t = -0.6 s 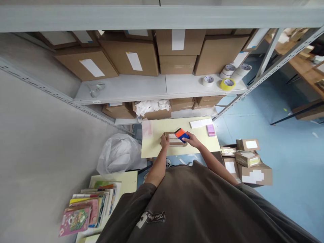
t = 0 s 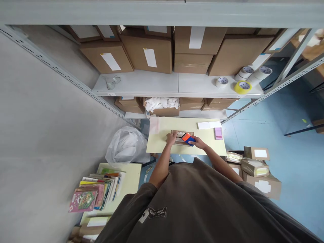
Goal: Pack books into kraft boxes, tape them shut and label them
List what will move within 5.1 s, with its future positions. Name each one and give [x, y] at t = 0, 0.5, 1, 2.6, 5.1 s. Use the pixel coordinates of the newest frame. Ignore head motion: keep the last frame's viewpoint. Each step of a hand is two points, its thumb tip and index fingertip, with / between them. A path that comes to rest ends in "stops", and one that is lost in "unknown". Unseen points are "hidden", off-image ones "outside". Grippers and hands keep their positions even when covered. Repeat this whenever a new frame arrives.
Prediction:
orange and blue tape dispenser: [188, 139] [188, 140] [187, 138] hidden [212, 144]

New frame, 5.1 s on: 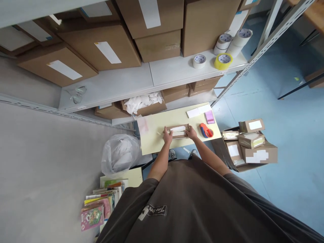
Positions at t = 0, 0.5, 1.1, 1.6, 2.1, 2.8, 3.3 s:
small kraft box: [178, 132] [172, 126] [174, 123] [175, 124] stops
left hand: [173, 130]/[165, 126] [169, 129]/[161, 123] [167, 130]/[162, 124] [164, 130]/[161, 124] [172, 134]/[170, 132] [172, 133]/[172, 132] [174, 134]/[173, 130]
right hand: [185, 131]/[188, 125] [183, 125]/[186, 120] [183, 131]/[184, 124] [188, 127]/[190, 120] [180, 129]/[182, 118] [179, 131]/[179, 118] [176, 123]/[177, 116]

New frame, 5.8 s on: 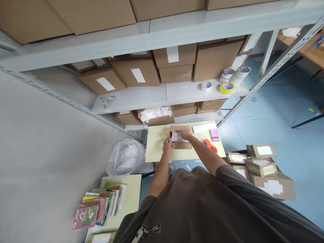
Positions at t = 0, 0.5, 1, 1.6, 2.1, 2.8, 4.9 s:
orange and blue tape dispenser: [210, 146] [210, 146] [210, 146] [210, 146] [210, 146] [210, 146] [177, 139]
right hand: [179, 133]/[179, 129] [190, 137]/[192, 131] unknown

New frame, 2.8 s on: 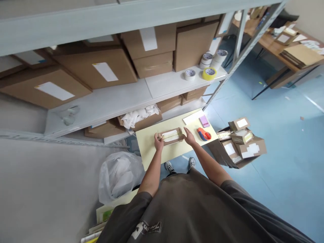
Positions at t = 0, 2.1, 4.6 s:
orange and blue tape dispenser: [204, 134] [174, 137] [182, 133]
right hand: [183, 135]/[183, 128] [175, 141]/[177, 138] [181, 135]/[186, 132]

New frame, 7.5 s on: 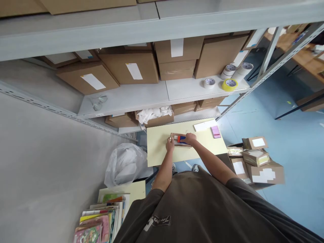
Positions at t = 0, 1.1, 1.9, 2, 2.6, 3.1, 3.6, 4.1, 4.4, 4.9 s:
small kraft box: [180, 140] hidden [181, 137] [181, 138] [179, 137] [179, 134] [176, 137] [178, 135] [178, 135] [182, 133]
orange and blue tape dispenser: [183, 139] [186, 135] [195, 139] [191, 139] [206, 143] stops
right hand: [181, 141]/[186, 138] [185, 138]/[192, 136] [194, 141]/[199, 140] [191, 140]/[195, 140] [196, 140]/[196, 141] [190, 135]/[187, 132] [180, 145]/[182, 142] [189, 139]/[190, 136] [196, 134]/[196, 130] [204, 130]/[203, 127]

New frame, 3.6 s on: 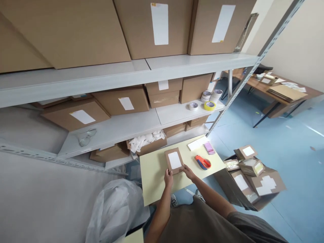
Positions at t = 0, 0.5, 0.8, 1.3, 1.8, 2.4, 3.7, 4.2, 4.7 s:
small kraft box: [174, 161] [175, 158] [176, 158] [179, 155] stops
white label strip: [197, 143] [197, 143] [197, 143] [197, 143] [198, 142] [197, 137] [188, 142] [188, 143] [196, 145]
left hand: [171, 171]/[171, 168] [172, 170]/[170, 166] [172, 168]/[169, 166] [178, 160]/[174, 155] [195, 153]/[197, 150] [192, 139]/[190, 132] [182, 135]/[181, 138] [182, 136]/[180, 139] unknown
right hand: [180, 168]/[181, 165] [188, 160]/[187, 156] [193, 153]/[192, 150] [199, 148]/[198, 145] [203, 142]/[201, 142] [199, 140]/[200, 141] [192, 140]/[194, 142] [191, 141]/[193, 143] [194, 139]/[195, 141]

